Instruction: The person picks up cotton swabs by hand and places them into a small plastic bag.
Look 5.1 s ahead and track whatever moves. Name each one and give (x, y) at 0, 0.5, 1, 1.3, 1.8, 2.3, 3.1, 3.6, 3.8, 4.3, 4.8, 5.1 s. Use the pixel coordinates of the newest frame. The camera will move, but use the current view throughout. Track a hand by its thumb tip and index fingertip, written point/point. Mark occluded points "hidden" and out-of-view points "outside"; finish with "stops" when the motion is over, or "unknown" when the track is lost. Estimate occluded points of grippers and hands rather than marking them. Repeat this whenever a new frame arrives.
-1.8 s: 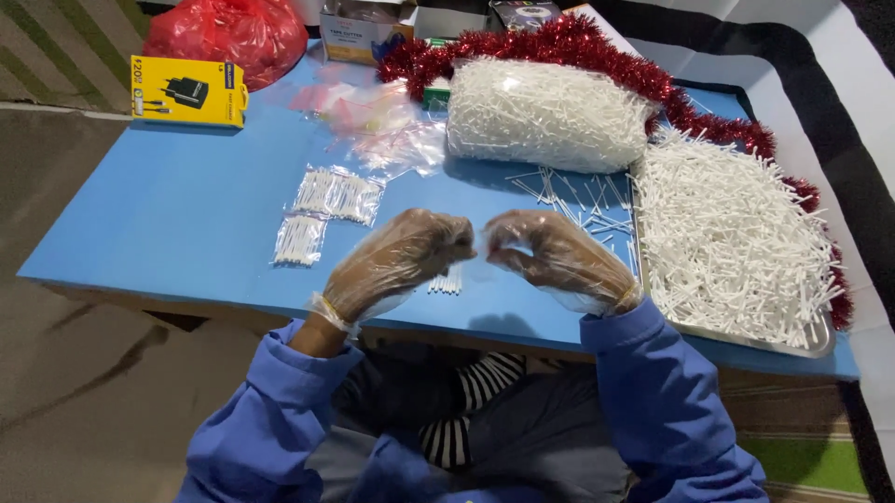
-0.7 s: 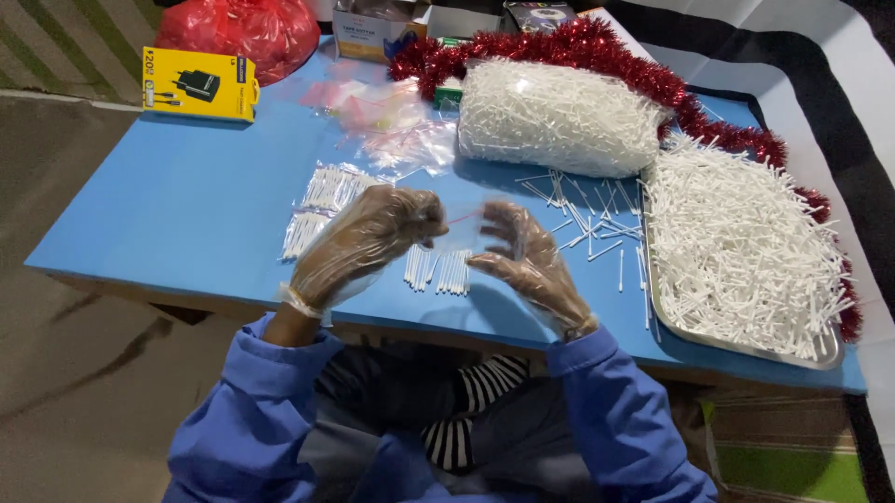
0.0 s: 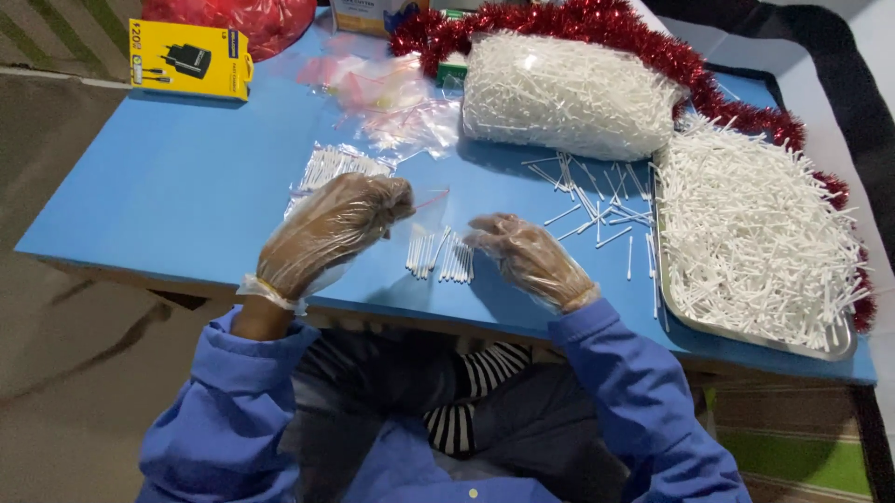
small clear zip bag: (425, 217) (432, 214) (432, 215) (432, 214) (429, 215) (446, 232) (427, 223) (434, 222) stops
single white cotton swab: (468, 260) (461, 255) (483, 239) (486, 234) (493, 219) (461, 211) hidden hidden hidden hidden hidden hidden
small bunch of white cotton swabs: (457, 260) (457, 260) (457, 260) (457, 260) (457, 260) (457, 260) (457, 260) (470, 249) (475, 256) (476, 258) (495, 244) (496, 245)
left hand: (422, 215)/(404, 222) (432, 211)/(406, 227) (425, 205)/(408, 224) (420, 207)/(400, 225) (412, 209)/(398, 231) (423, 235)/(438, 214) (423, 207)/(410, 223) (419, 224)/(414, 222) stops
right hand: (487, 243)/(466, 235) (487, 253)/(473, 242) (507, 243)/(492, 240) (507, 239)/(498, 235) (516, 234)/(508, 225) (486, 189)/(500, 202) (479, 238)/(498, 240) (488, 255)/(489, 247) (494, 258)/(493, 253) (491, 254)/(499, 265) (510, 242)/(506, 245) (517, 246)/(509, 249)

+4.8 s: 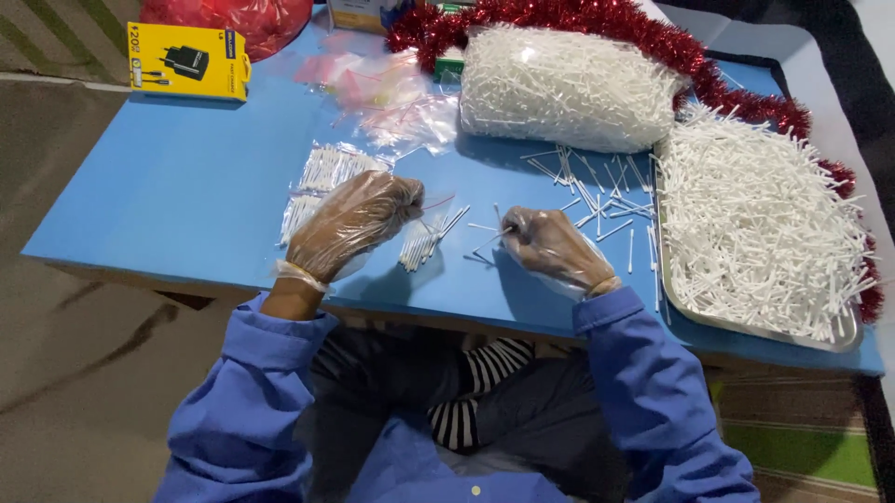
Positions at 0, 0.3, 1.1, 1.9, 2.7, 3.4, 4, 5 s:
small clear zip bag: (431, 217) (434, 218) (442, 224) (446, 230) (458, 229) (498, 232) (487, 233) (469, 231)
small bunch of white cotton swabs: (491, 236) (493, 238) (509, 199) (473, 203) (488, 200) (510, 228) (495, 233) (478, 229)
left hand: (414, 220)/(409, 219) (418, 218)/(410, 216) (423, 217)/(417, 218) (432, 222)/(439, 206) (467, 211)/(446, 210) (513, 203)/(506, 207) (500, 227)/(495, 211) (496, 215)/(478, 209)
right hand: (509, 235)/(505, 239) (515, 239)/(508, 242) (537, 204)/(530, 203) (498, 200)/(502, 206) (521, 192)/(524, 199) (527, 220)/(529, 234) (516, 211)/(508, 205) (515, 199)/(506, 190)

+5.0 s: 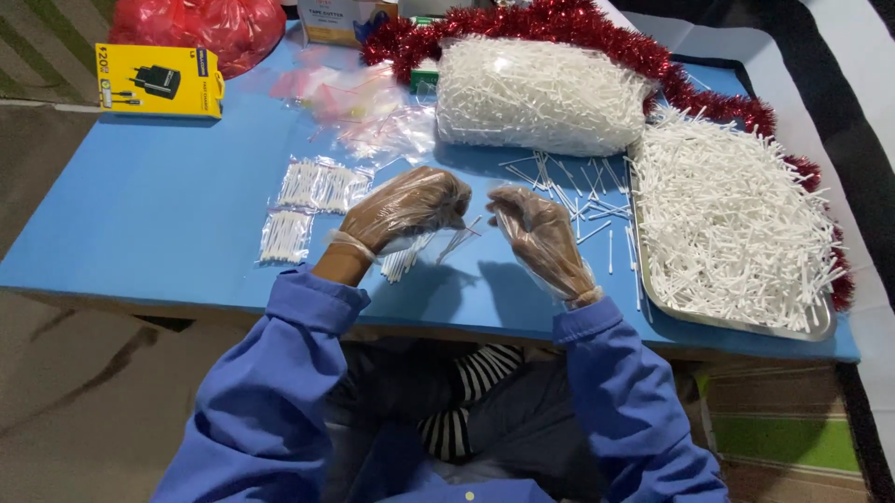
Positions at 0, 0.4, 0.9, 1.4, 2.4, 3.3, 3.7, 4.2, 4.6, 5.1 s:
small clear zip bag: (450, 242) (443, 247) (436, 244) (420, 237) (381, 234) (404, 232) (408, 233) (436, 237) (441, 238) (451, 241)
few white cotton swabs: hidden hidden hidden hidden (424, 259) (468, 248) (476, 237) (477, 204) (476, 211) (461, 229)
left hand: (475, 225)/(458, 220) (458, 232)/(453, 228) (439, 227)/(441, 219) (437, 220)/(425, 219) (390, 217)/(373, 212) (401, 215)/(391, 215) (407, 210)/(400, 210) (444, 216)/(435, 215) (437, 227)/(437, 219) (473, 234)/(455, 226)
right hand: (493, 209)/(484, 200) (475, 232)/(462, 221) (463, 237)/(462, 233) (471, 218)/(468, 210) (444, 237)/(445, 241) (496, 242)/(504, 245) (507, 242)/(508, 242) (511, 208)/(511, 213) (498, 210)/(519, 227) (486, 220)/(491, 208)

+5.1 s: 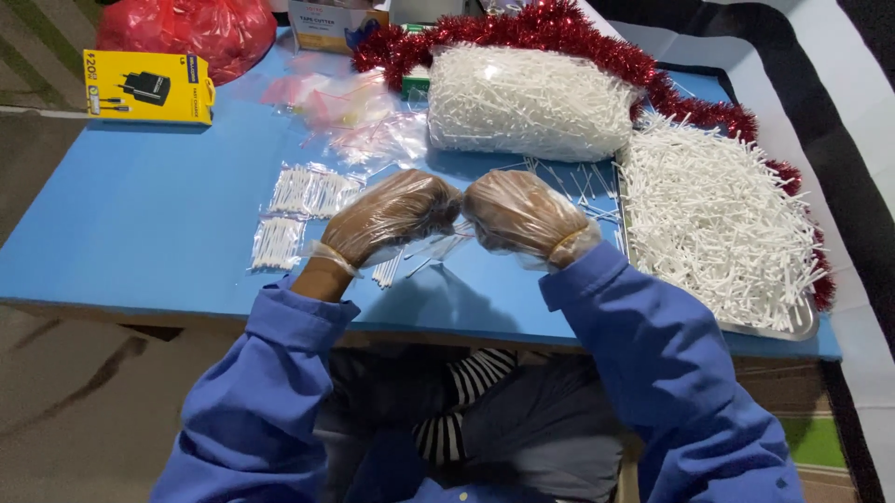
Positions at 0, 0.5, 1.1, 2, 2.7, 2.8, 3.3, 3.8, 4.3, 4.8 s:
small clear zip bag: (446, 243) (440, 242) (386, 224) (377, 225) (369, 219) (371, 219) (375, 218) (410, 224) (426, 227) (430, 227)
few white cotton swabs: hidden hidden (434, 251) (433, 248) (422, 256) (422, 257) (426, 244) (462, 201) (452, 209) (438, 221)
left hand: (468, 236)/(451, 228) (459, 210)/(452, 216) (382, 207)/(377, 203) (372, 212)/(365, 204) (363, 193)/(357, 195) (365, 197)/(360, 197) (363, 205)/(364, 199) (401, 214)/(404, 203) (425, 216)/(414, 212) (432, 209)/(431, 205)
right hand: (481, 222)/(485, 211) (454, 219)/(460, 216) (457, 228)/(465, 230) (465, 234)/(467, 232) (439, 251)/(437, 250) (429, 245)/(438, 251) (446, 239)/(452, 243) (490, 214)/(474, 211) (485, 211)/(473, 213) (449, 201)/(452, 195)

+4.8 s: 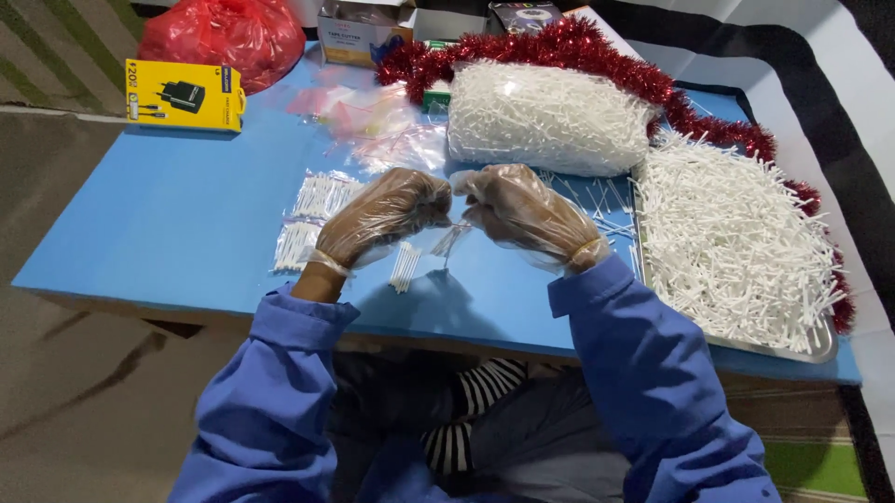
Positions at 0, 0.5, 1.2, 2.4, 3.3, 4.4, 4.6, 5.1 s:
small clear zip bag: (446, 239) (416, 229) (371, 227) (391, 236) (393, 237) stops
pair of white cotton swabs: hidden (438, 297) (438, 297) (438, 297) (437, 299) (427, 305) (424, 305) (427, 282)
left hand: (449, 222)/(448, 218) (412, 211)/(416, 207) (364, 205)/(368, 205) (384, 217)/(382, 218) (389, 217)/(382, 221) (390, 219)/(390, 218) stops
right hand: (466, 214)/(468, 209) (463, 195)/(456, 189) (423, 218)/(426, 216) (455, 284)/(454, 277) (462, 285)/(456, 288) (440, 297)/(442, 294) (440, 288)/(445, 288) (440, 283)/(447, 286)

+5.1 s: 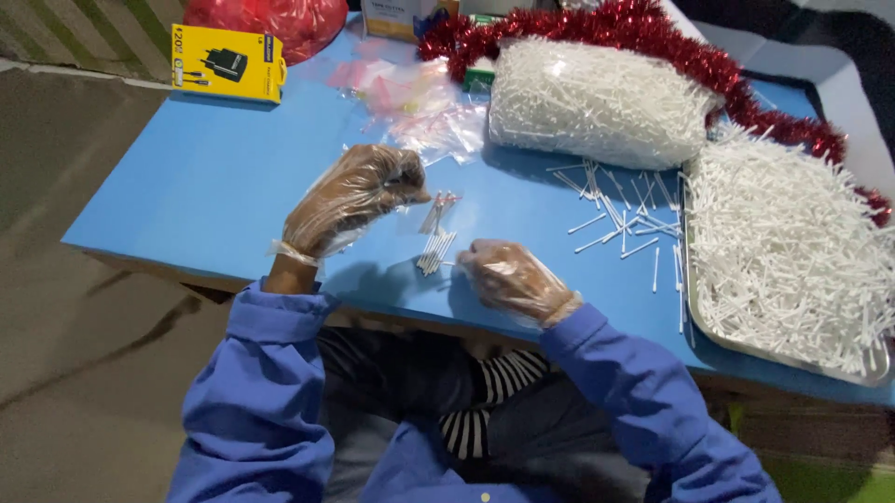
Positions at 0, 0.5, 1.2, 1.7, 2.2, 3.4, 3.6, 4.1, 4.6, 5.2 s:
small clear zip bag: (431, 211) (472, 221) (476, 227) (478, 227) (475, 225) (482, 258) (443, 237) (373, 236) (373, 225) (389, 219)
pair of white cotton swabs: (454, 263) (497, 208) hidden hidden hidden hidden hidden hidden hidden hidden
bundle of white cotton swabs: (435, 251) (435, 251) (435, 251) (435, 251) (435, 251) (435, 251) (435, 251) (430, 255) (425, 248) (451, 239)
left hand: (428, 190)/(427, 196) (470, 202)/(470, 209) (482, 206)/(479, 212) (481, 203)/(479, 209) (478, 202)/(471, 205) (483, 229)/(480, 233) (437, 218)/(434, 223) (366, 236)/(352, 228) (372, 209)/(369, 213) (392, 198)/(388, 203)
right hand: (468, 264)/(475, 268) (507, 199)/(511, 195) (488, 200)/(493, 193) (493, 198)/(491, 195) (486, 197)/(497, 163) (488, 239)/(489, 230) (490, 208)/(487, 184) (453, 241)/(424, 232) (438, 239)/(438, 240) (478, 236)/(472, 235)

